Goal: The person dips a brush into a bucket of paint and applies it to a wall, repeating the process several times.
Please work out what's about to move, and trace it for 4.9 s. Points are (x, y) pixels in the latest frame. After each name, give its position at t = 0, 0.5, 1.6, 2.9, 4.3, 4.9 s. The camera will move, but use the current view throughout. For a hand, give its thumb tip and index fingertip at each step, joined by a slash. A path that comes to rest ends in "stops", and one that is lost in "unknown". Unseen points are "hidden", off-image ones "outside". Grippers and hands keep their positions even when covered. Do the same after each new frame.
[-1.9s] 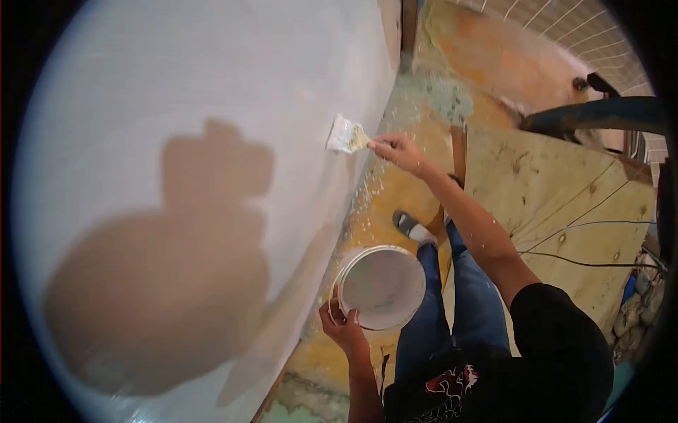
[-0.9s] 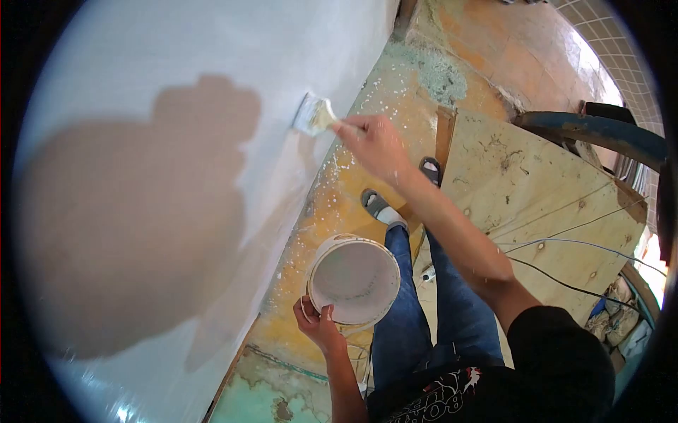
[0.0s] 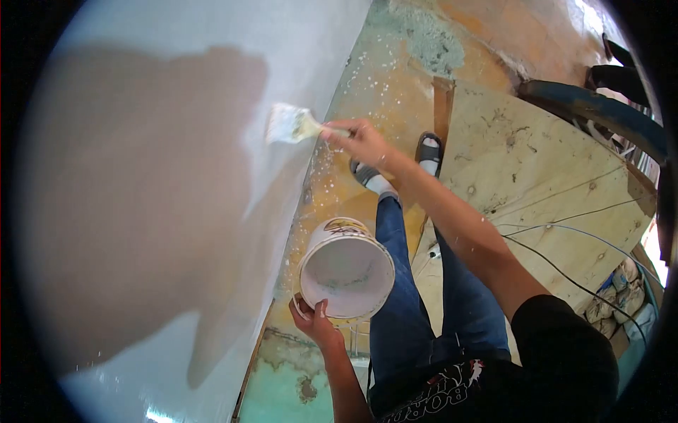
white paint bucket: (345, 272) (337, 267) (349, 261) (356, 268) (345, 254) (349, 260)
paintbrush: (301, 125) (331, 109) (316, 110) (251, 109) (243, 84) (345, 59)
left hand: (324, 302)/(295, 293) (315, 296)/(292, 279) (327, 291)/(303, 272) (326, 297)/(304, 277) (313, 289)/(289, 263) (319, 296)/(295, 272)
right hand: (323, 136)/(319, 132) (345, 117)/(347, 118) (338, 123)/(337, 120) (303, 136)/(293, 117) (301, 103)/(288, 87) (356, 64)/(365, 73)

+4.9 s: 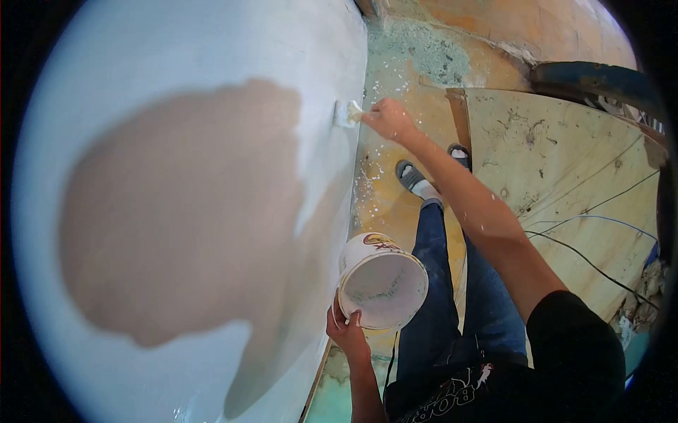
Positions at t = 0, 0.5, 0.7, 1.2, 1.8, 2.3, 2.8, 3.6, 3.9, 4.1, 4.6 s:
white paint bucket: (381, 283) (373, 299) (378, 284) (371, 296) (373, 311) (425, 363) outside hidden hidden hidden hidden
paintbrush: (353, 114) hidden (134, 413) (355, 125) (294, 385) outside hidden hidden hidden hidden hidden
left hand: (359, 313)/(340, 296) (346, 333)/(326, 314) (350, 357)/(344, 336) (346, 327)/(329, 306) (344, 325)/(321, 306) (377, 385)/(349, 368) unknown
right hand: (362, 118)/(374, 121) outside outside/(191, 417) (369, 128)/(376, 131) (369, 421)/(371, 388) outside unknown

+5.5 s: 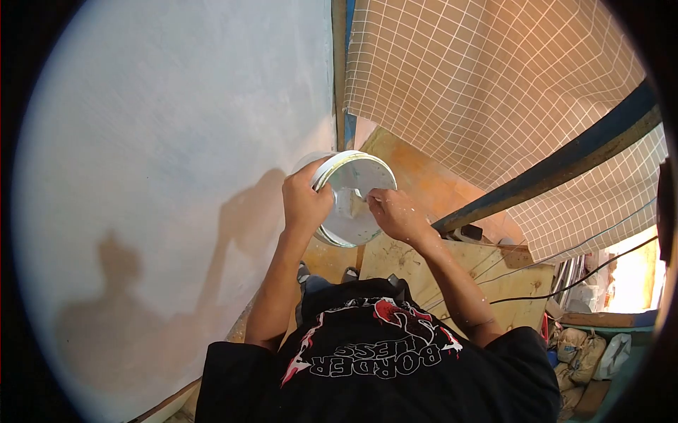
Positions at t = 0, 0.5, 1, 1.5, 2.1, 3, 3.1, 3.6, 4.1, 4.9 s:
white paint bucket: (353, 199) (361, 196) (361, 193) (338, 202) (292, 248) (228, 309) (227, 312) (218, 320) (217, 322) (218, 325)
paintbrush: (353, 201) (364, 195) (363, 194) (367, 207) (319, 237) (253, 298) (248, 298) (246, 305) stops
left hand: (321, 181)/(329, 159) (329, 178)/(337, 154) (329, 177)/(335, 155) (303, 198)/(303, 176) (265, 255)/(258, 234) (209, 321)/(195, 304) (207, 324)/(194, 308) (200, 330)/(187, 315) stops
right hand: (374, 202)/(372, 204) (384, 197)/(381, 191) (383, 196)/(381, 192) (399, 235)/(394, 219) (358, 252)/(353, 240) (284, 312)/(282, 299) (279, 314)/(276, 303) (273, 320)/(271, 307) (273, 322)/(271, 309) (270, 325)/(269, 313)

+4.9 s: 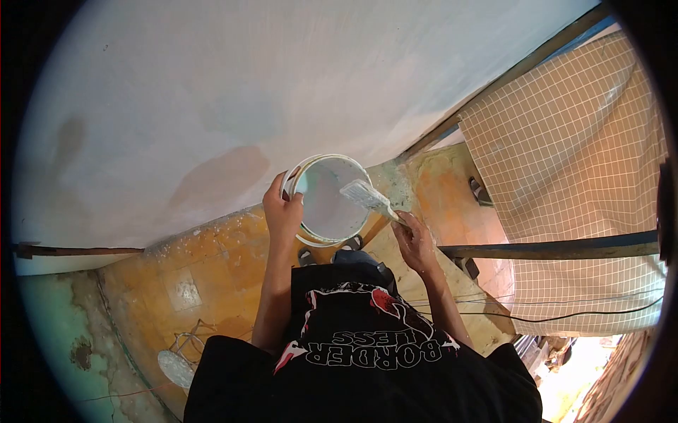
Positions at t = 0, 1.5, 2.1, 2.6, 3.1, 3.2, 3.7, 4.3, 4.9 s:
white paint bucket: (329, 199) (330, 201) (330, 199) (356, 196) (350, 199) (348, 201) (340, 204) (338, 206) (367, 193)
paintbrush: (370, 198) (374, 211) (373, 214) (389, 219) (384, 229) (386, 228) (379, 230) (382, 222) (405, 200)
left hand: (298, 195)/(293, 173) (298, 198)/(292, 175) (299, 196)/(295, 174) (324, 191)/(321, 171) (321, 195)/(318, 174) (317, 197)/(314, 176) (311, 198)/(308, 177) (308, 201)/(304, 180) (345, 191)/(343, 167)
right hand: (394, 224)/(396, 214) (398, 231)/(399, 220) (395, 232)/(396, 221) (411, 235)/(411, 224) (407, 242)/(406, 232) (405, 243)/(404, 232) (400, 245)/(399, 234) (396, 244)/(395, 236) (423, 220)/(414, 225)

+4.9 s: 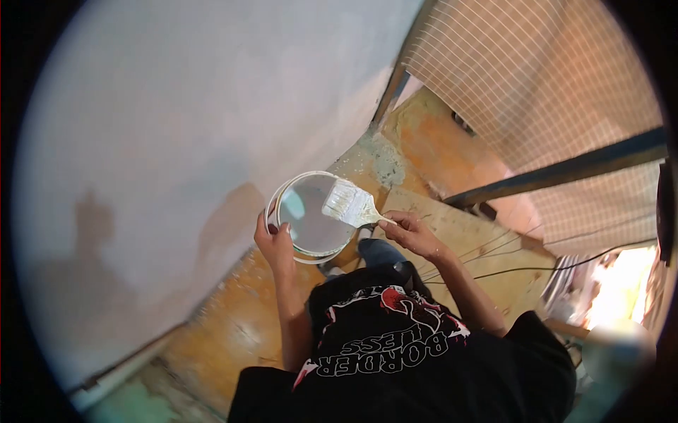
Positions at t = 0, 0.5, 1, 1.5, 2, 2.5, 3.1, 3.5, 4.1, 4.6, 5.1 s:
white paint bucket: (312, 216) (352, 187) (345, 200) (330, 196) (328, 200) (333, 196) (325, 180) (337, 183) (332, 177) (336, 177) (345, 170)
paintbrush: (354, 206) (395, 138) (350, 119) (348, 148) (353, 111) (360, 102) (356, 128) (384, 69) (360, 119) (369, 94) (370, 93)
left hand: (288, 225)/(275, 202) (334, 192)/(326, 175) (327, 196)/(321, 191) (315, 191)/(307, 185) (315, 194)/(305, 190) (323, 187)/(309, 184) (313, 175)/(302, 170) (322, 174)/(311, 168) (322, 172)/(311, 166) (325, 170)/(314, 166) (334, 166)/(323, 160)
right hand: (382, 221)/(377, 228) (409, 151)/(405, 155) (361, 126)/(356, 129) (356, 152)/(354, 156) (358, 121)/(356, 123) (366, 114)/(363, 113) (361, 133)/(360, 136) (388, 84)/(385, 85) (367, 127)/(363, 128) (373, 102)/(372, 102) (379, 103)/(375, 101)

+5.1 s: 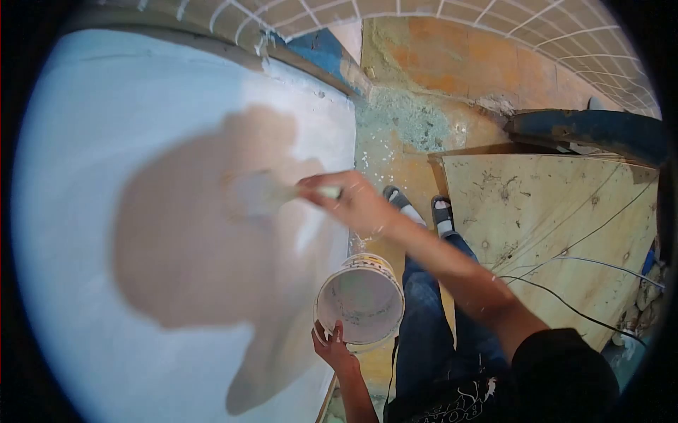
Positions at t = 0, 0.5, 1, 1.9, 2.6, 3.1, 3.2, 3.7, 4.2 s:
paintbrush: (270, 192) (331, 155) (201, 180) (210, 159) (333, 130) (220, 94) (253, 90) (319, 106) (250, 91)
left hand: (339, 323)/(322, 317) (337, 317)/(320, 312) (329, 314)/(314, 308) (339, 314)/(320, 307) stops
right hand: (306, 196)/(298, 187) (347, 158)/(350, 161) (269, 195)/(263, 179) (261, 149)/(271, 139) (348, 131)/(354, 133) (275, 84)/(282, 85) (301, 86)/(307, 89) (336, 104)/(345, 106) (299, 86)/(300, 83)

